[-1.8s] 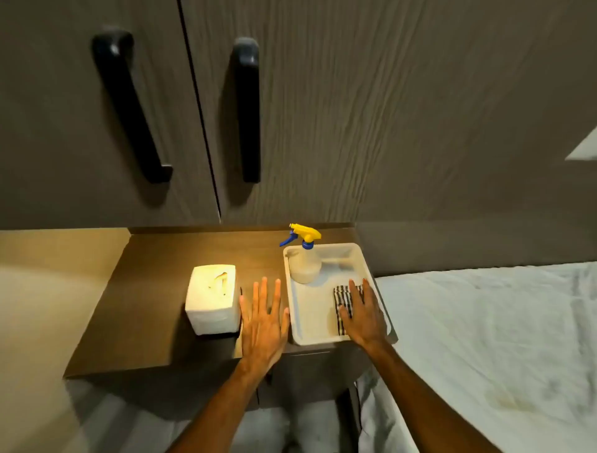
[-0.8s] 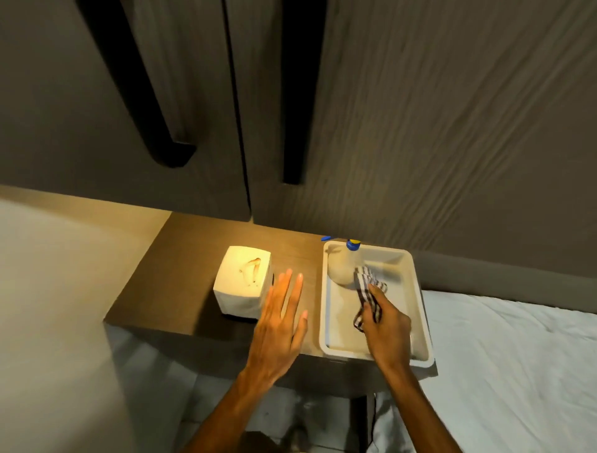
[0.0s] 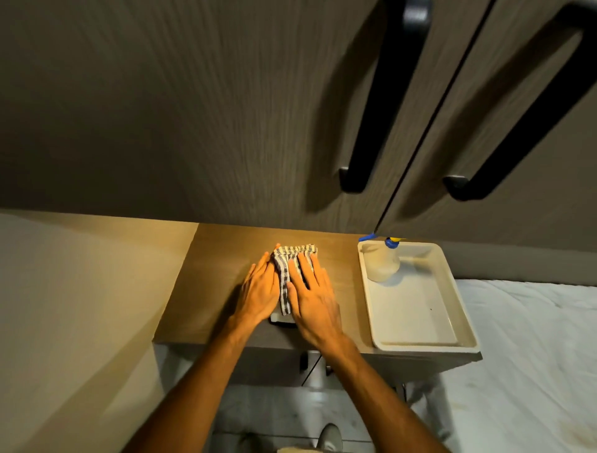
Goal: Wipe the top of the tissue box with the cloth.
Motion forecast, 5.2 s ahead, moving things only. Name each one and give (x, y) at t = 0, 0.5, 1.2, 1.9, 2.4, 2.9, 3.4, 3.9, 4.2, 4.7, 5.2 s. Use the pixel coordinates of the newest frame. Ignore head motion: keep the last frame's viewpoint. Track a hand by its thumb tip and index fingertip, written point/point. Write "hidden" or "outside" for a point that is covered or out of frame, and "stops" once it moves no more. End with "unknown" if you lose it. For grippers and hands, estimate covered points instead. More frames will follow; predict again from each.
black and white checked cloth: (293, 268) (302, 264) (308, 255) (311, 272) (314, 266) (318, 260) (312, 259) (312, 259) (305, 258) stops
right hand: (292, 283)/(295, 258) (285, 284)/(297, 259) (301, 270)/(309, 248) (298, 294)/(310, 268) (300, 290)/(314, 264) (306, 280)/(323, 260) (303, 279)/(315, 256) (302, 282)/(317, 257) (293, 285)/(299, 253) (290, 283)/(302, 251) (292, 277)/(302, 251)

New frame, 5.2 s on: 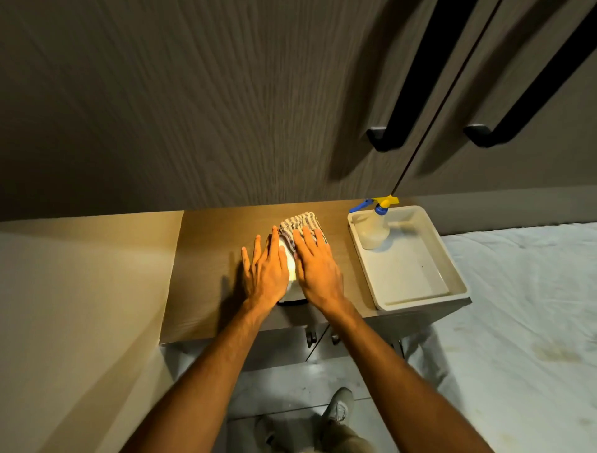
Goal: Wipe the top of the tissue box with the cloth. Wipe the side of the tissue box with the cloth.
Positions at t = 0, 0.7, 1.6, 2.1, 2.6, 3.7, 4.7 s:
black and white checked cloth: (301, 232) (314, 227) (329, 256) (331, 264) (332, 272) (326, 244) (319, 234)
left hand: (282, 250)/(273, 229) (284, 248)/(272, 230) (312, 247)/(302, 226) stops
right hand: (294, 256)/(300, 230) (319, 238)/(316, 227) (329, 267)/(327, 255) (329, 276)/(325, 263) (326, 283)/(325, 268) (327, 251)/(323, 248) (323, 247)/(314, 241)

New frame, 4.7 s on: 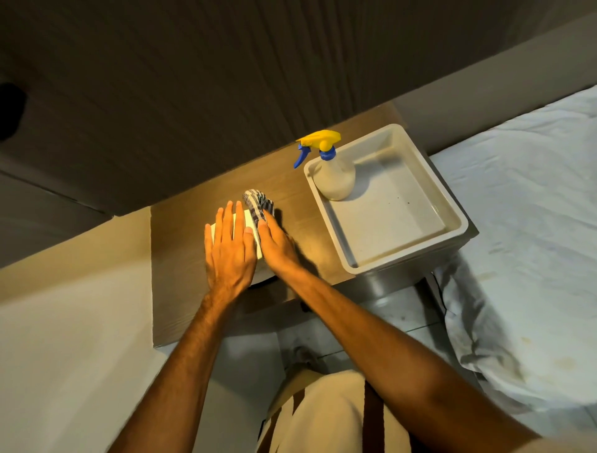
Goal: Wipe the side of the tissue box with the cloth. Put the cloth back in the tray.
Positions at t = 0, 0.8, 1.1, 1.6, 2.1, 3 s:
black and white checked cloth: (259, 207) (273, 233) (271, 218) (275, 223) (280, 229) (400, 196)
left hand: (246, 229)/(235, 206) (245, 229)/(235, 206) (245, 229)/(234, 207) (245, 229)/(234, 206) (245, 229)/(235, 206) (319, 237)/(304, 219)
right hand: (263, 223)/(259, 215) (270, 245)/(271, 232) (268, 228)/(270, 211) (272, 234)/(274, 216) (272, 240)/(279, 224) (391, 216)/(391, 197)

